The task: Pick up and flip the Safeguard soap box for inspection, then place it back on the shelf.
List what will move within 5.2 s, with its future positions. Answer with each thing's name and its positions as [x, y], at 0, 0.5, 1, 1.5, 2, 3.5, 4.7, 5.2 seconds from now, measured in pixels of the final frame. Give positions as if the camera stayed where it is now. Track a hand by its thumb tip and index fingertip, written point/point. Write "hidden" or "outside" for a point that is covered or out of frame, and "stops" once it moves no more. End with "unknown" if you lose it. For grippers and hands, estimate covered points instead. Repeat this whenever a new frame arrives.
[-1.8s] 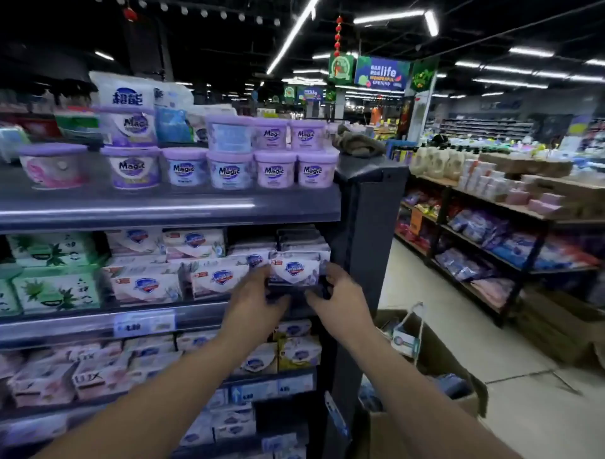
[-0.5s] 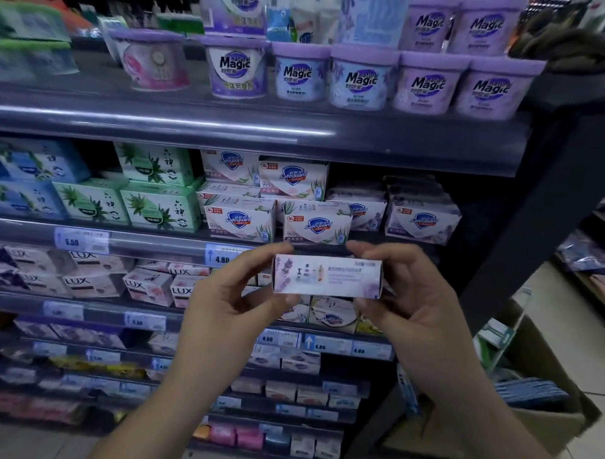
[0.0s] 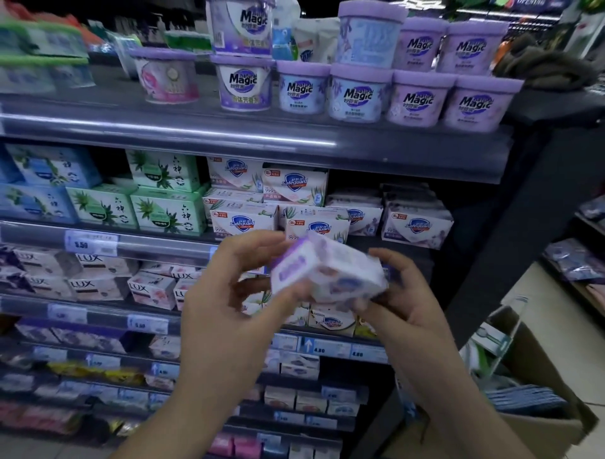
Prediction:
lavender Safeguard soap box: [329, 272] [349, 281] [397, 237] stops
left hand: [311, 276]/[284, 239] [311, 289]/[314, 285] [377, 262]/[370, 221] [350, 264]/[351, 232] [294, 256]/[281, 219] [287, 242]/[257, 198] [285, 240]/[282, 215] [296, 244]/[290, 217]
right hand: [350, 298]/[366, 259] [399, 275]/[396, 276] [410, 274]/[421, 242] [409, 266]/[427, 235] [331, 263]/[337, 229] [342, 245]/[348, 217] [345, 246]/[352, 217] [343, 256]/[347, 224]

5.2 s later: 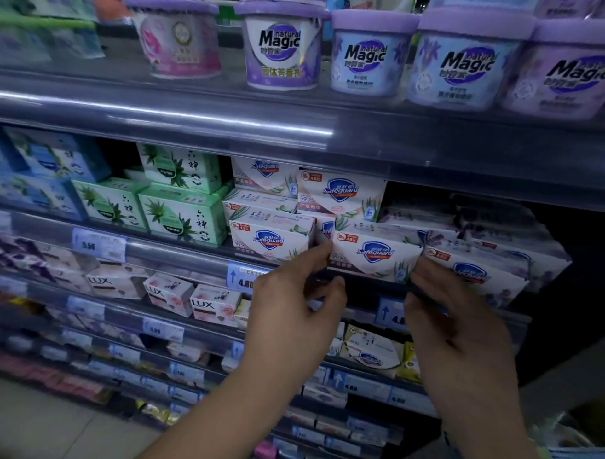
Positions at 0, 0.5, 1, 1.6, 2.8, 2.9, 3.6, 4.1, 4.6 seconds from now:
white aloe Safeguard soap box: [270, 238] [270, 238] [263, 233] [209, 239] [184, 234] [197, 237] [259, 231] [266, 232] [260, 237]
left hand: [336, 277]/[330, 237] [252, 269]/[256, 243] [237, 250]/[228, 205] [167, 231]/[186, 220] [165, 253]/[143, 206] [163, 244]/[151, 210] [229, 253]/[229, 215] [240, 265]/[238, 212] [233, 262]/[236, 219]
right hand: [401, 298]/[412, 256] [341, 285]/[338, 261] [267, 279]/[298, 213] [232, 252]/[250, 243] [226, 268]/[236, 225] [244, 256]/[258, 227] [288, 266]/[312, 228] [286, 272]/[321, 232] [293, 280]/[318, 235]

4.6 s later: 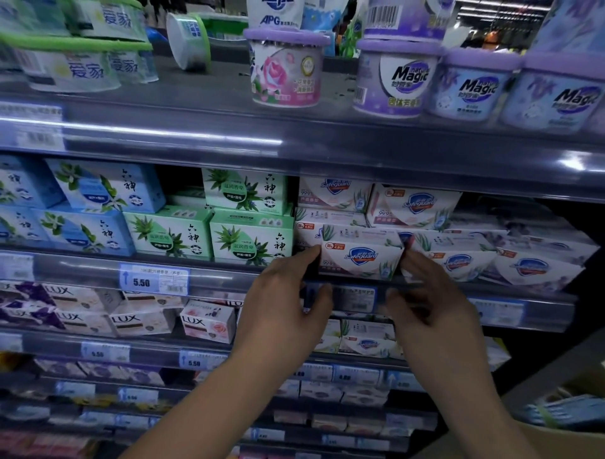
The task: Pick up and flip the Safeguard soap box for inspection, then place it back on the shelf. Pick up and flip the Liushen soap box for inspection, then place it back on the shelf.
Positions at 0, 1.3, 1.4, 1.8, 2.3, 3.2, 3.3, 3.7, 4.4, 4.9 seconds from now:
mint green Liushen soap box: [251, 239] [244, 236] [246, 242] [240, 244] [233, 280] [228, 243] [229, 250] [231, 253] [255, 237] [249, 234]
left hand: [326, 281]/[317, 238] [219, 264]/[203, 214] [213, 255]/[199, 212] [202, 249]/[200, 228] [178, 243]/[196, 272] [198, 263]/[195, 231] [209, 267]/[210, 238] [205, 266]/[197, 233] [213, 268]/[212, 230] [206, 269]/[209, 236]
right hand: [385, 291]/[401, 245] [267, 276]/[273, 231] [279, 272]/[286, 228] [290, 259]/[296, 221] [279, 249]/[282, 270] [241, 255]/[275, 215] [226, 271]/[261, 214] [249, 269]/[267, 239] [268, 279]/[286, 232] [283, 256]/[289, 231]

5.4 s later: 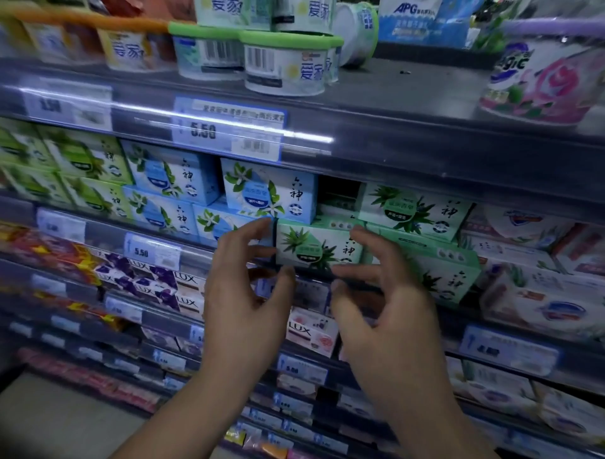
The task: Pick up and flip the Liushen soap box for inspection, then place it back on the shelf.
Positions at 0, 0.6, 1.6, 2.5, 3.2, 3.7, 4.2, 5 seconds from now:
blue Liushen soap box: [268, 191] [266, 199] [357, 284] [341, 291] [336, 303] [305, 217] [271, 190] [272, 190]
left hand: [286, 260]/[273, 220] [238, 219]/[220, 184] [311, 308]/[283, 236] [293, 290]/[296, 263] [291, 266]/[294, 277] [250, 240]/[246, 206] [229, 224]/[224, 182] [143, 203]/[136, 167]
right hand: [334, 280]/[349, 222] [304, 239]/[312, 206] [397, 304]/[399, 277] [366, 333]/[381, 274] [388, 276]/[376, 293] [352, 262]/[357, 221] [288, 234]/[312, 190] [172, 219]/[197, 172]

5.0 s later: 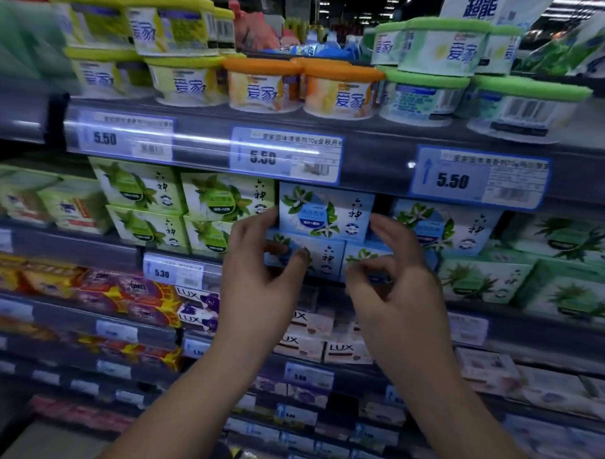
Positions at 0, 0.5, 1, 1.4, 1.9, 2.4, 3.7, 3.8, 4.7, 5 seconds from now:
blue Liushen soap box: [324, 212] [325, 252] [318, 297] [304, 280] [313, 292] [306, 273] [328, 275] [329, 254] [339, 214] [339, 214]
left hand: [299, 246]/[282, 208] [282, 252]/[271, 232] [260, 265]/[267, 275] [235, 267]/[266, 304] [271, 286]/[269, 241] [284, 311]/[265, 228] [283, 286]/[281, 250] [279, 277]/[277, 232] [280, 254]/[273, 214] [208, 240]/[191, 193]
right hand: [346, 263]/[369, 212] [379, 265]/[376, 243] [377, 282]/[345, 281] [360, 276]/[339, 269] [365, 274]/[332, 294] [345, 310]/[353, 262] [363, 299]/[391, 274] [382, 280]/[391, 252] [364, 270]/[372, 238] [243, 269]/[252, 225]

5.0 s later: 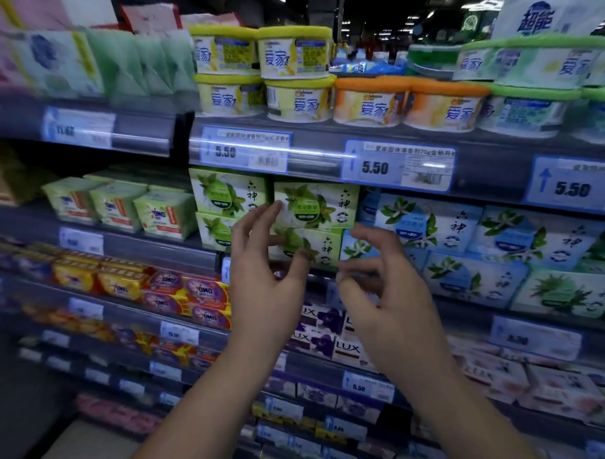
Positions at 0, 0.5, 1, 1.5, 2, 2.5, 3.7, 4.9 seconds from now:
lime green Liushen soap box: [316, 205] [312, 204] [331, 272] [378, 303] [384, 309] [317, 280] [316, 205] [292, 198]
left hand: [299, 246]/[286, 202] [283, 230]/[272, 195] [289, 250]/[284, 224] [334, 326]/[325, 298] [332, 320]/[307, 275] [264, 292]/[272, 260] [285, 242]/[285, 204] [194, 207]/[195, 193]
right hand: [337, 273]/[347, 232] [326, 256]/[350, 208] [357, 303]/[374, 235] [416, 314]/[404, 291] [427, 326]/[420, 269] [350, 308]/[350, 277] [334, 257]/[354, 220] [223, 235]/[242, 205]

